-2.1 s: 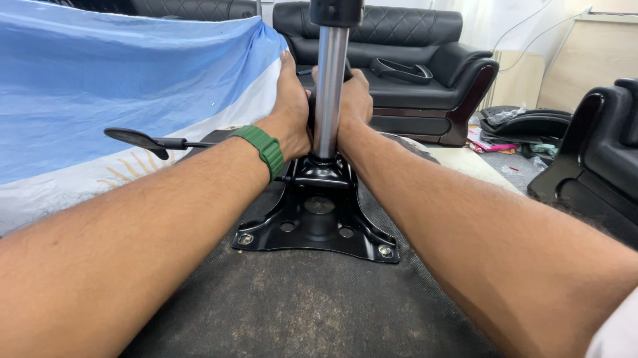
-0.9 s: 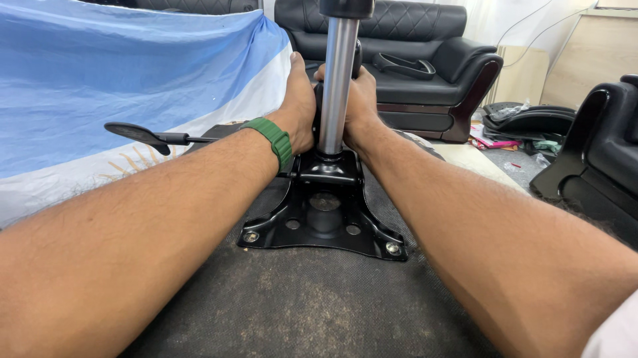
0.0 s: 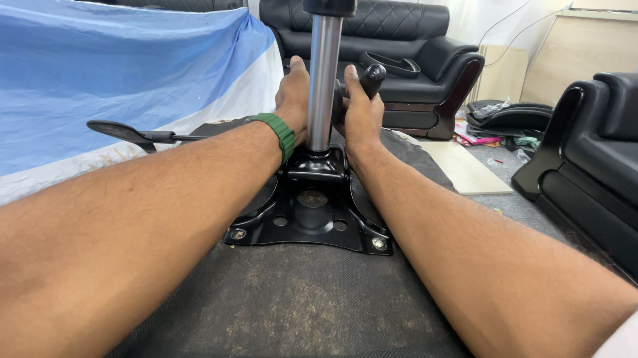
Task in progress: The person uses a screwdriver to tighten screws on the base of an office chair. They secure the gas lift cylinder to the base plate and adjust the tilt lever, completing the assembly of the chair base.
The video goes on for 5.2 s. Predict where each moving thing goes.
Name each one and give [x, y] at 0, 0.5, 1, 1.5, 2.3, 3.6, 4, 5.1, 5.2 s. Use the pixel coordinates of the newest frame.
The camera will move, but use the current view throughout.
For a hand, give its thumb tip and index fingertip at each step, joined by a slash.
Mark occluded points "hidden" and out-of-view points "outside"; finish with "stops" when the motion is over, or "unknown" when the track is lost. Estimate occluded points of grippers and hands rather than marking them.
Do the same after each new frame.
black-handled screwdriver: [371, 83] [368, 85] [367, 83] [374, 85] [370, 87] [363, 87] [364, 88] [401, 113] [394, 112]
left hand: [295, 60]/[325, 87] [320, 75]/[336, 90] [331, 56]/[337, 82] [309, 49]/[330, 79] [300, 40]/[337, 86] [328, 74]/[332, 89] [326, 74]/[331, 89] [328, 84]/[332, 94] [322, 63]/[339, 81]
right hand: [352, 70]/[347, 83] [348, 71]/[345, 84] [349, 70]/[346, 85] [355, 70]/[353, 85] [350, 73]/[343, 85] [343, 76]/[347, 91] [345, 77]/[347, 89] [382, 94]/[372, 106] [371, 98]/[368, 107]

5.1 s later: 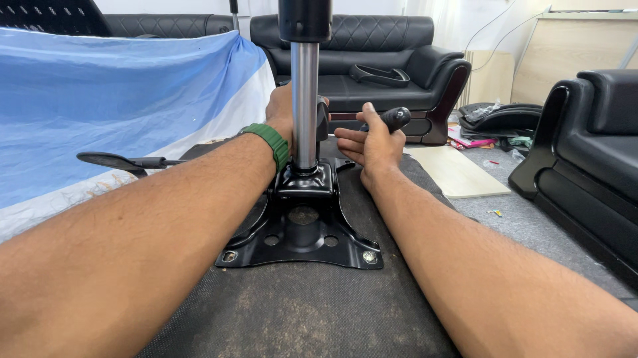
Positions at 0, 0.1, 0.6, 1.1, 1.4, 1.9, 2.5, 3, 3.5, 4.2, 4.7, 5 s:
black-handled screwdriver: [389, 121] [382, 120] [361, 119] [362, 120] [359, 121] [358, 121] [365, 118] [364, 117] [361, 115] [364, 115] stops
left hand: [316, 98]/[321, 107] [308, 77]/[326, 94] [352, 0]/[336, 39] [356, 8]/[333, 43] [352, 10]/[335, 41] [353, 16]/[333, 45] [318, 82]/[327, 108] [283, 52]/[323, 97] [321, 66]/[333, 97] [305, 72]/[325, 95] [322, 70]/[328, 102] [318, 78]/[328, 102]
right hand: [368, 104]/[360, 116] [358, 108]/[357, 117] [335, 109]/[334, 115] [336, 107]/[332, 114] [333, 107]/[331, 114] [332, 108]/[331, 116] [342, 103]/[332, 114] stops

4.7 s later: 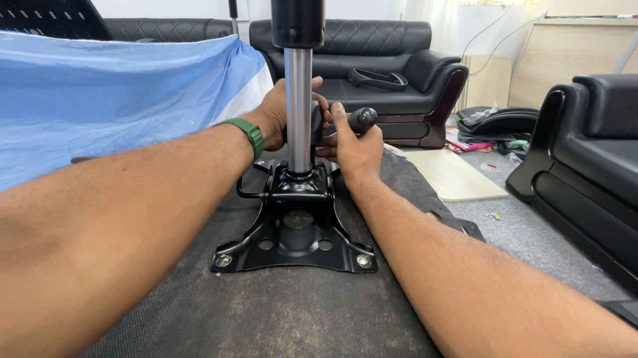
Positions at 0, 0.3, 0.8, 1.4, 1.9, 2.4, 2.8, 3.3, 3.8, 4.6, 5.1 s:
black-handled screwdriver: [360, 121] [363, 121] [361, 121] [360, 121] [360, 121] [355, 123] [347, 130] stops
black tilt lever with paddle: [85, 159] [85, 159] [85, 159] [85, 159] [85, 159] [170, 163] [114, 161] [110, 164] [106, 167] [101, 165] [92, 162]
black round tension knob: [316, 123] [321, 123] [318, 122] [319, 123] [316, 123] [289, 124] stops
left hand: [318, 76]/[324, 108] [315, 83]/[325, 107] [311, 76]/[322, 100] [296, 76]/[318, 94] [293, 100]/[293, 114] [197, 151]/[180, 153] [133, 155]/[131, 153] [74, 149]/[119, 161] [81, 153]/[119, 170] [90, 150]/[123, 180] [75, 160]/[115, 171]
right hand: [335, 106]/[328, 122] [338, 106]/[329, 119] [337, 106]/[330, 122] [336, 107]/[327, 119] [334, 107]/[328, 121] [330, 109]/[325, 121] [320, 115]/[320, 122] stops

